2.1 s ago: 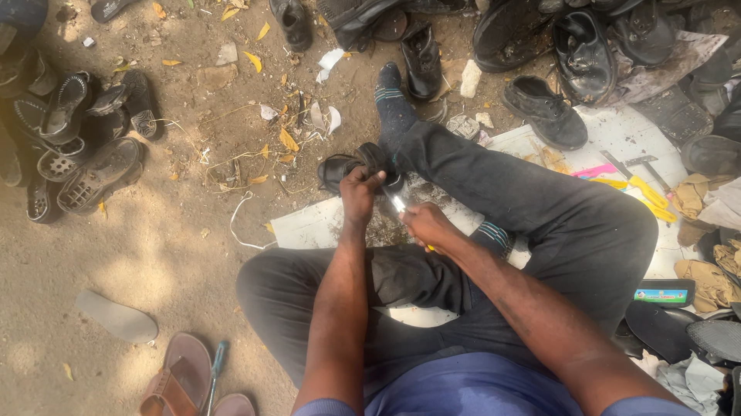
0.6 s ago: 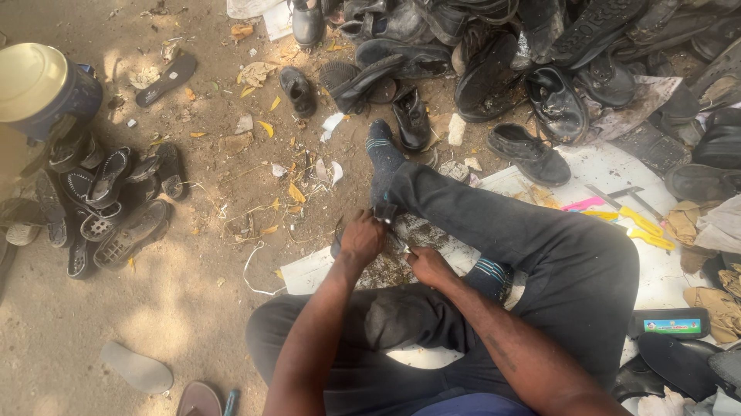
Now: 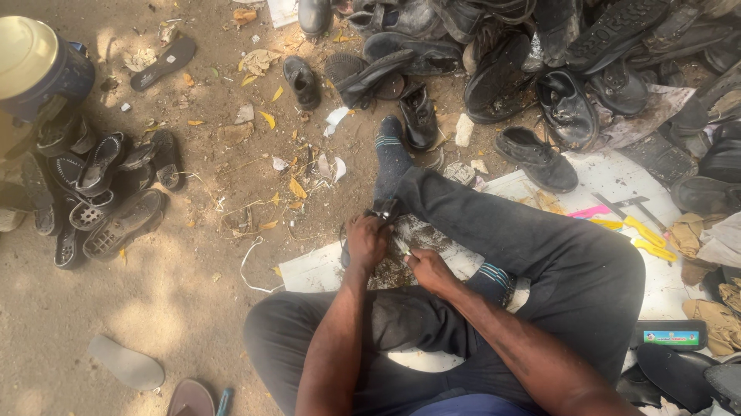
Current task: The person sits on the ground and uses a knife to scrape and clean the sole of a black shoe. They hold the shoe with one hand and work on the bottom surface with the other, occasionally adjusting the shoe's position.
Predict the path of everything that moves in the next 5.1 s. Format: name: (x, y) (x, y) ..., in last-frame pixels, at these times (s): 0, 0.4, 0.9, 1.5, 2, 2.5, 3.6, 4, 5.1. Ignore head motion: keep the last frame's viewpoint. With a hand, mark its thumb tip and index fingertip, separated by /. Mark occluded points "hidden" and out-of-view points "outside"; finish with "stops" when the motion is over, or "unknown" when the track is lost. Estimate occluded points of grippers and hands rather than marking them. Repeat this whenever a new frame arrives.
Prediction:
yellow-handled knife: (403, 247) (402, 260) (394, 278) (398, 271) (418, 270) (380, 216) (420, 267) (418, 285) (407, 281)
small black strap shoe: (368, 231) (372, 219) (377, 219) (381, 219) (373, 213) (356, 223) (393, 219) (396, 226) (396, 230)
left hand: (391, 224)/(386, 224) (389, 220)/(386, 224) (382, 214)/(384, 218) (374, 209)/(380, 210) (387, 227)/(356, 206) (357, 232)/(356, 241) (405, 228)/(384, 239) (399, 224)/(392, 241) (382, 229)/(392, 235)
right hand: (406, 255)/(406, 262) (402, 262)/(404, 266) (396, 291)/(401, 294) (393, 282)/(395, 294) (415, 292)/(414, 294) (379, 236)/(381, 238) (419, 269)/(421, 279) (412, 291)/(414, 300) (399, 273)/(397, 279)

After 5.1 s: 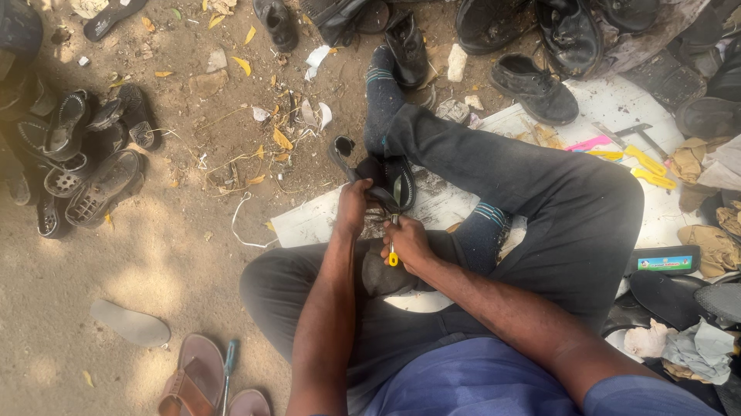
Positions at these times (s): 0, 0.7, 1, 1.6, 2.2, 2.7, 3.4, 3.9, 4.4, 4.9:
yellow-handled knife: (394, 231) (392, 174) (376, 160) (373, 165) (398, 203) (418, 242) (405, 205) (407, 184) (415, 176) (501, 41)
small black strap shoe: (380, 180) (362, 186) (357, 188) (355, 185) (356, 188) (332, 211) hidden hidden hidden hidden
black sole with white stitching: hidden (382, 183) (382, 183) (382, 183) (382, 183) (382, 183) (382, 183) (380, 178) (142, 112) hidden
left hand: (366, 180)/(376, 186) (368, 165)/(351, 159) (363, 163)/(358, 168) (358, 163)/(356, 164) (354, 166)/(351, 172) (324, 183)/(317, 185) (627, 347)/(650, 304) (376, 187)/(379, 197) (176, 170)/(174, 163) (326, 163)/(317, 156)
right hand: (386, 224)/(384, 230) (404, 192)/(407, 176) (381, 170)/(389, 169) (381, 180)/(387, 183) (404, 214)/(406, 211) (422, 246)/(425, 247) (414, 221)/(418, 216) (417, 203)/(421, 204) (423, 198)/(424, 189) (508, 76)/(513, 69)

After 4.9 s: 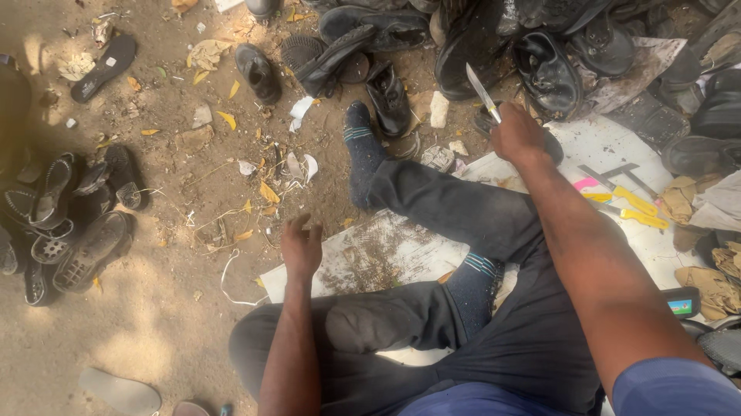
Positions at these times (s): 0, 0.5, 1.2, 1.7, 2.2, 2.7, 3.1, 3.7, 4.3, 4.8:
yellow-handled knife: (486, 98) (377, 236) (427, 233) (390, 272) (391, 274) (352, 259) (379, 281) (380, 281) (372, 267) (361, 259)
small black lace-up shoe: (521, 135) (364, 217) (344, 248) (348, 247) (341, 256) (343, 254) (343, 252) (343, 250) (350, 243) (354, 247)
left hand: (319, 224)/(310, 216) (288, 230)/(286, 225) (344, 266)/(342, 268) (345, 254)/(342, 254) (343, 261)/(344, 265) (346, 264)/(345, 262) (346, 266)/(349, 263) (347, 259)/(348, 262) (351, 256)/(349, 253) (356, 254)/(354, 252)
right hand: (496, 131)/(501, 124) (385, 231)/(383, 230) (411, 264)/(417, 262) (397, 293)/(400, 285) (400, 290)/(403, 278) (366, 273)/(372, 268) (382, 289)/(388, 274) (384, 290)/(388, 277) (378, 278)/(384, 281) (366, 269)/(372, 282)

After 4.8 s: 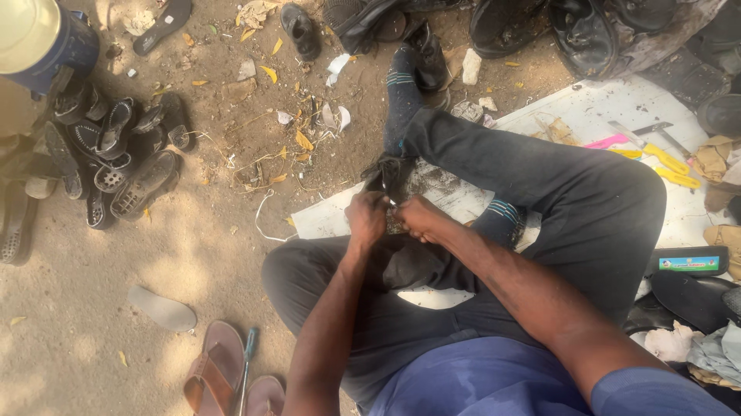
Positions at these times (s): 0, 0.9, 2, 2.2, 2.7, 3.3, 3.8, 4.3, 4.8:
yellow-handled knife: (390, 202) (394, 236) (443, 233) (440, 233) (418, 236) (433, 242) (429, 197) (427, 221) (417, 195)
small black lace-up shoe: (386, 187) (395, 191) (411, 192) (418, 187) (416, 184) (423, 193) (380, 203) (382, 194) (382, 191)
left hand: (387, 195)/(385, 195) (385, 193)/(389, 191) (419, 217)/(419, 215) (430, 210)/(425, 204) (426, 193)/(425, 189) (416, 208)/(417, 208) (413, 187)/(410, 185) (400, 178)/(399, 178) (399, 175)/(401, 175)
right hand: (395, 212)/(399, 224) (388, 247)/(389, 250) (438, 235)/(438, 245) (439, 238)/(439, 250) (414, 239)/(412, 242) (429, 247)/(430, 255) (433, 206)/(435, 209) (434, 235)/(440, 234) (420, 209)/(422, 212)

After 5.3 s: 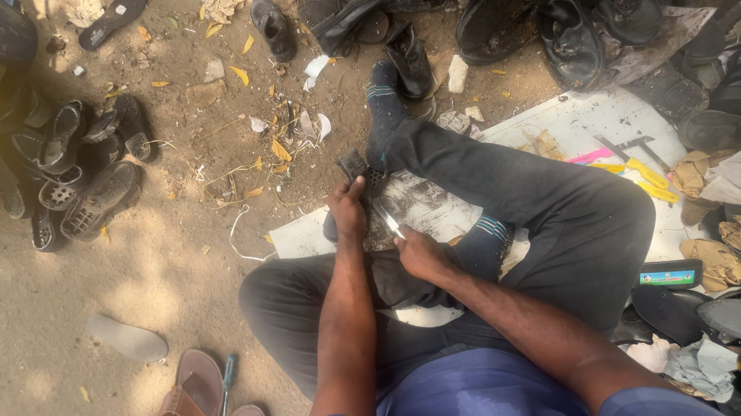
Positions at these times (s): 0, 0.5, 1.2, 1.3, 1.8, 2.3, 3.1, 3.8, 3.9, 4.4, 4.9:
yellow-handled knife: (394, 226) (397, 249) (407, 209) (397, 201) (398, 226) (387, 239) (374, 259) (355, 171) (354, 169) (351, 181) (373, 227)
small black lace-up shoe: (353, 194) (355, 198) (370, 198) (370, 198) (370, 190) (368, 187) (365, 200) (340, 205) (339, 203) (333, 204) (329, 215)
left hand: (361, 178)/(365, 175) (353, 175)/(356, 171) (383, 185)/(375, 191) (380, 185)/(373, 190) (378, 179)/(374, 188) (364, 171)/(372, 171) (350, 173)/(354, 175) (345, 178)/(339, 186) (345, 176)/(340, 184) (342, 173)/(339, 179) (334, 178)/(330, 188)
right hand: (395, 236)/(400, 226) (398, 258)/(402, 252) (410, 219)/(415, 221) (397, 207)/(403, 212) (398, 233)/(404, 243) (384, 247)/(389, 256) (368, 261)/(369, 268) (361, 184)/(362, 176) (364, 185)/(364, 174) (367, 199)/(366, 184) (376, 230)/(371, 217)

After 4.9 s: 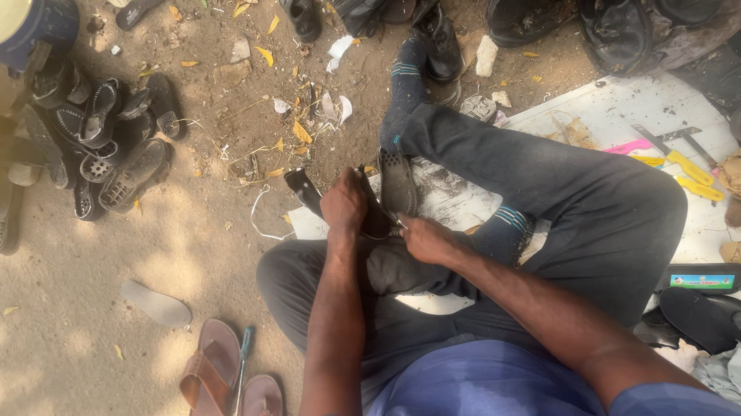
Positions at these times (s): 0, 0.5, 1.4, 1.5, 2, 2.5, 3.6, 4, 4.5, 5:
yellow-handled knife: (398, 223) (415, 224) (424, 231) (436, 226) (440, 225) (445, 224) (578, 58) (411, 155) (443, 185) (426, 191)
small black lace-up shoe: (353, 208) (351, 238) (390, 281) (371, 268) hidden hidden hidden hidden hidden hidden
dark sole with grid heel: (397, 185) (397, 185) (397, 185) (397, 185) (397, 185) (330, 175) hidden hidden hidden hidden
black leather slip-on shoe: (526, 20) (526, 20) (526, 20) (526, 20) (526, 20) (526, 20) (492, 41) (365, 202) (366, 214) (366, 198)
left hand: (361, 171)/(356, 180) (368, 210)/(362, 217) (362, 272)/(358, 270) (337, 259)/(335, 258) (472, 220)/(439, 197) (305, 189)/(316, 195) (347, 147)/(341, 140) (351, 195)/(347, 192) (358, 209)/(350, 186) (362, 194)/(340, 170)
right hand: (401, 226)/(396, 212) (428, 238)/(419, 220) (433, 236)/(420, 217) (450, 242)/(439, 225) (460, 255)/(450, 235) (469, 239)/(453, 222) (520, 96)/(537, 89) (406, 181)/(413, 173) (435, 221)/(448, 222) (430, 216)/(438, 219)

